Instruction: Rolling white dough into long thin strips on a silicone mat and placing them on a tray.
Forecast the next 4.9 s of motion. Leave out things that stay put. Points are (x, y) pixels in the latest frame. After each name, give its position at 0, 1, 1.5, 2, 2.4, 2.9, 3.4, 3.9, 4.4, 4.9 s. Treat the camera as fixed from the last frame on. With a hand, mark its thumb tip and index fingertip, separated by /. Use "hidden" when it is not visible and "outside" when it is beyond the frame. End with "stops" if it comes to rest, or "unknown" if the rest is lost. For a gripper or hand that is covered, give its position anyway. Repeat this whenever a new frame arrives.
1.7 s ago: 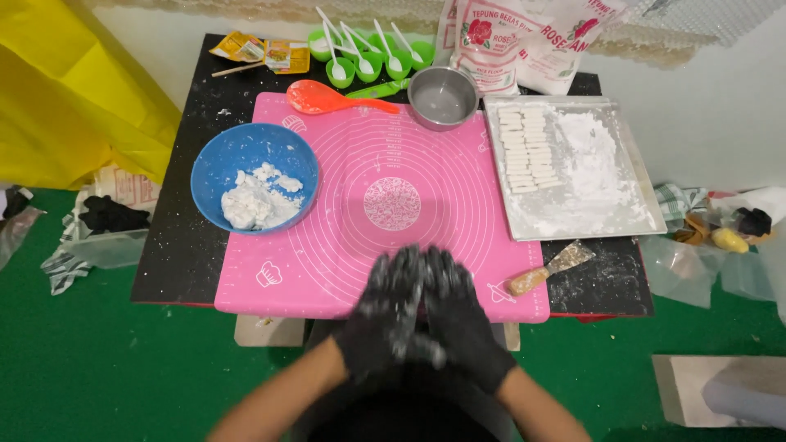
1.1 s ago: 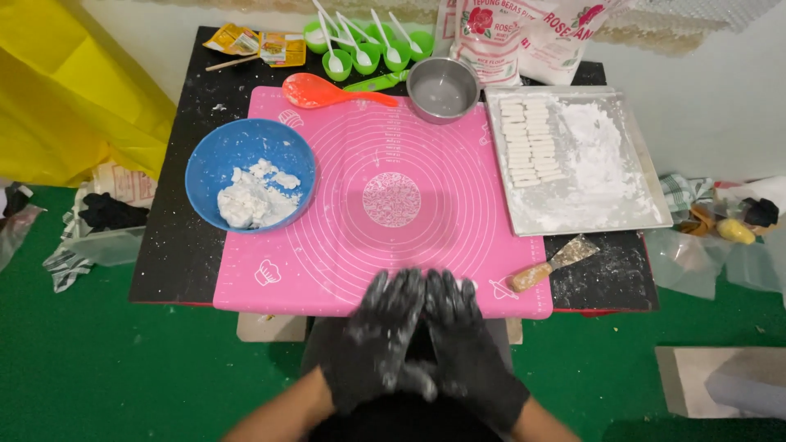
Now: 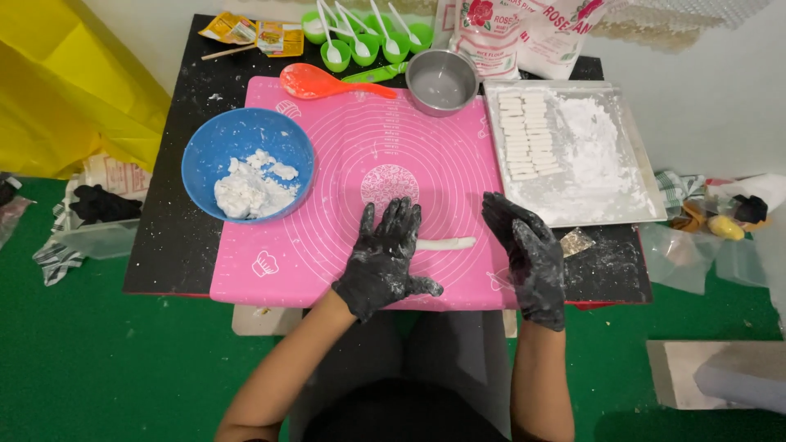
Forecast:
long white dough strip: (435, 244) (431, 244) (428, 247) (423, 254) stops
left hand: (439, 292)/(417, 209) (440, 289)/(419, 219) (432, 281)/(427, 233) (428, 299)/(423, 249) (428, 292)/(425, 247) (439, 307)/(426, 258) (483, 314)/(464, 302) (483, 316)/(484, 294) (409, 297)/(417, 257) (411, 293)/(413, 251)
right hand: (513, 223)/(503, 199) (459, 247)/(457, 226) (440, 274)/(436, 240) (453, 301)/(443, 255) (440, 290)/(432, 250) (449, 306)/(441, 260) (536, 272)/(548, 226) (596, 254)/(571, 184) (412, 299)/(426, 251) (415, 295)/(417, 250)

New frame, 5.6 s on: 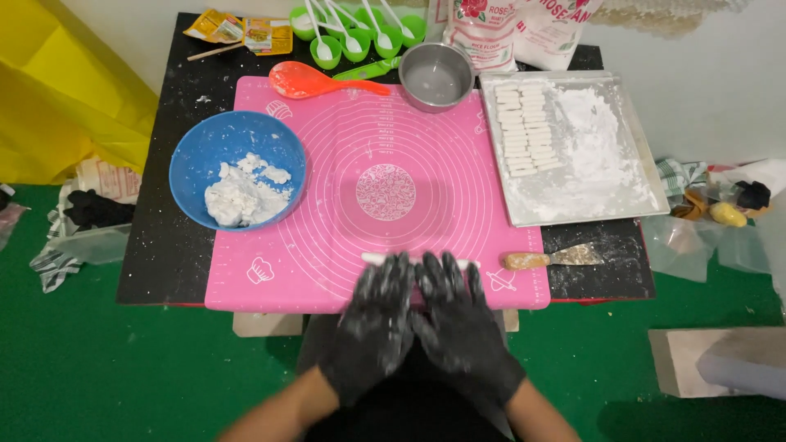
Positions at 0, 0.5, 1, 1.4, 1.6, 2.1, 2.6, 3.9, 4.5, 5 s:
long white dough strip: (419, 262) hidden hidden hidden (419, 259) (419, 255) (416, 219) (424, 234) (421, 248) (420, 257)
left hand: (417, 313)/(417, 268) (420, 251)/(414, 208) (412, 263)/(412, 220) (415, 298)/(409, 248) (421, 322)/(410, 265) (413, 288)/(410, 239) (426, 258)/(407, 196) (436, 263)/(424, 213) (436, 278)/(421, 224) (440, 324)/(418, 252)
right hand: (412, 313)/(416, 263) (413, 248)/(415, 209) (409, 261)/(414, 217) (409, 299)/(410, 246) (405, 321)/(409, 263) (406, 290)/(412, 234) (404, 248)/(411, 196) (416, 258)/(427, 207) (405, 279)/(424, 219) (401, 316)/(421, 246)

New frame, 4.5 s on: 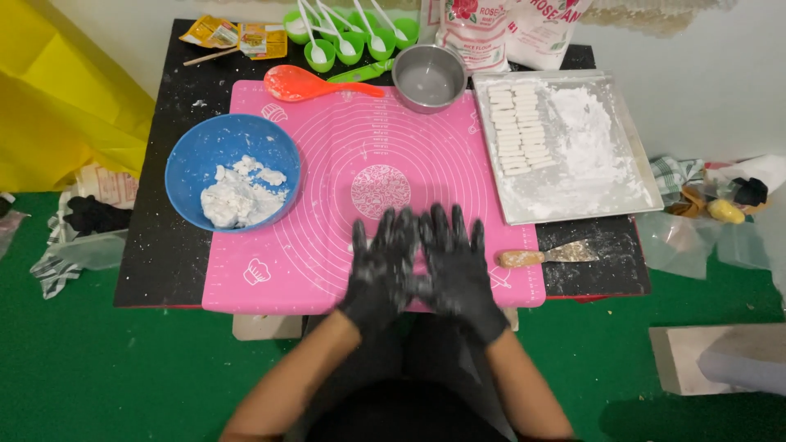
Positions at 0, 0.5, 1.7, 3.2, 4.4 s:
long white dough strip: (416, 248) (415, 256) (416, 263) (417, 268) (417, 271)
left hand: (432, 277)/(416, 223) (437, 322)/(413, 252) (425, 335)/(411, 259) (402, 314)/(399, 260) (432, 347)/(416, 269)
right hand: (402, 279)/(419, 219) (398, 315)/(417, 246) (387, 319)/(408, 251) (393, 343)/(398, 261) (450, 294)/(446, 253)

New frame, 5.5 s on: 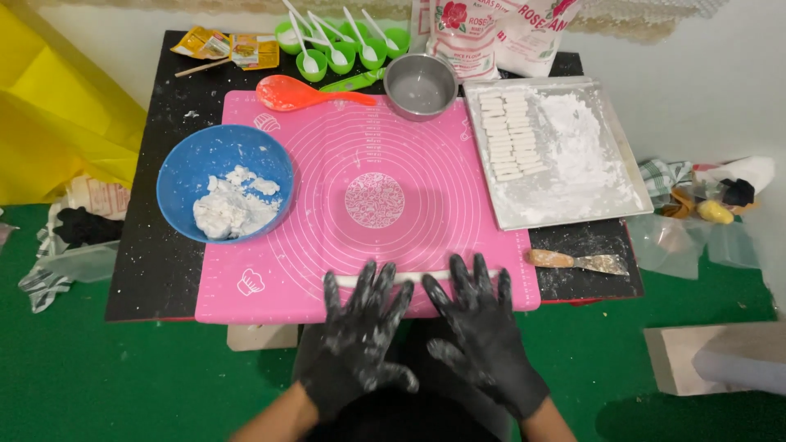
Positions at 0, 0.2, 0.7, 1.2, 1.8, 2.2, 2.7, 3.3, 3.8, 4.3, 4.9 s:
long white dough strip: (415, 277) (412, 260) (411, 269) (411, 263) (415, 284) (413, 257) (412, 279) (411, 251) (410, 272) (410, 256) (409, 260)
left hand: (425, 380)/(412, 284) (416, 290)/(417, 235) (427, 343)/(414, 261) (434, 327)/(408, 240) (429, 393)/(408, 287) (422, 308)/(409, 235) (417, 377)/(409, 282) (405, 301)/(404, 228) (397, 341)/(402, 264) (405, 319)/(401, 236) (400, 292)/(409, 239)
right hand: (430, 340)/(426, 277) (411, 285)/(411, 232) (412, 317)/(416, 252) (403, 300)/(411, 235) (409, 355)/(414, 281) (407, 289)/(409, 233) (419, 339)/(411, 276) (407, 286)/(402, 227) (417, 335)/(411, 266) (418, 303)/(407, 240) (412, 311)/(411, 246)

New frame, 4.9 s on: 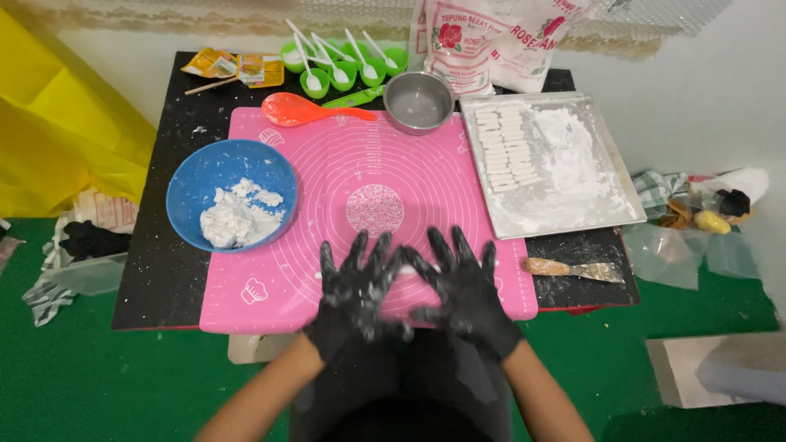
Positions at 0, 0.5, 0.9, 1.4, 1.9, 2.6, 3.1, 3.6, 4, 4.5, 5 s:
long white dough strip: (409, 269) (403, 257) (405, 258) (403, 248) (405, 263) stops
left hand: (399, 300)/(408, 247) (394, 320)/(368, 224) (383, 311)/(381, 249) (397, 306)/(376, 229) (379, 312)/(362, 235) (369, 297)/(363, 246) (350, 284)/(364, 253) (357, 364)/(332, 249) (340, 373)/(300, 264) (336, 331)/(300, 260) (339, 285)/(311, 245)
right hand: (412, 319)/(410, 255) (404, 315)/(420, 236) (389, 319)/(397, 252) (379, 299)/(390, 225) (373, 343)/(376, 264) (353, 301)/(364, 231) (358, 318)/(364, 249) (354, 302)/(371, 223) (345, 299)/(350, 249) (322, 318)/(329, 261) (501, 267)/(518, 235)

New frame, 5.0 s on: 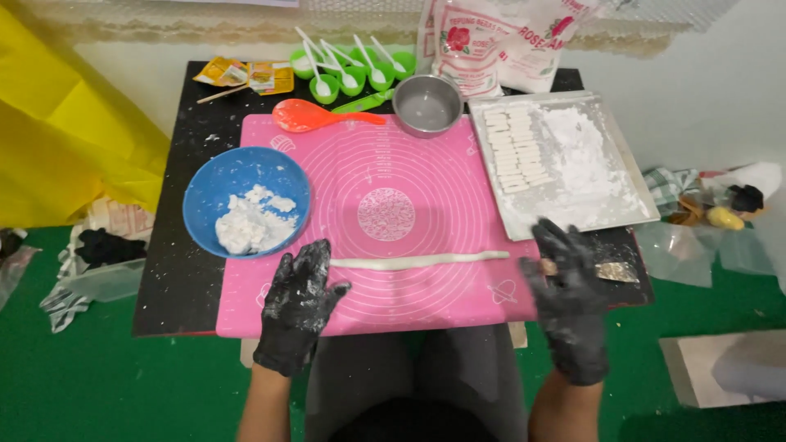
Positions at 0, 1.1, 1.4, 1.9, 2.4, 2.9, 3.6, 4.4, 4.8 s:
long white dough strip: (418, 260) (407, 264) (407, 264) (407, 263) (402, 264) (396, 263) (394, 263) (399, 262) (393, 264)
wooden-handled metal scraper: (589, 270) (554, 248) (545, 245) (551, 246) (518, 242) (598, 261) (566, 259) stops
short white dough piece: hidden hidden hidden hidden hidden (489, 253) (463, 240) (433, 226) (427, 222)
left hand: (352, 285)/(324, 246) (474, 270)/(470, 245) (475, 263)/(472, 239) (475, 253)/(470, 224) (474, 246)/(467, 221) (483, 257)/(477, 223) (498, 263)/(495, 255) (386, 236)/(376, 217) (381, 239)/(374, 221)
right hand: (514, 264)/(531, 232) (597, 238)/(579, 244) (559, 234)/(546, 237) (532, 234)/(523, 234) (483, 236)/(479, 233) (537, 260)/(533, 254) (525, 271)/(521, 262) (444, 230)/(428, 218) (436, 250)/(423, 212)

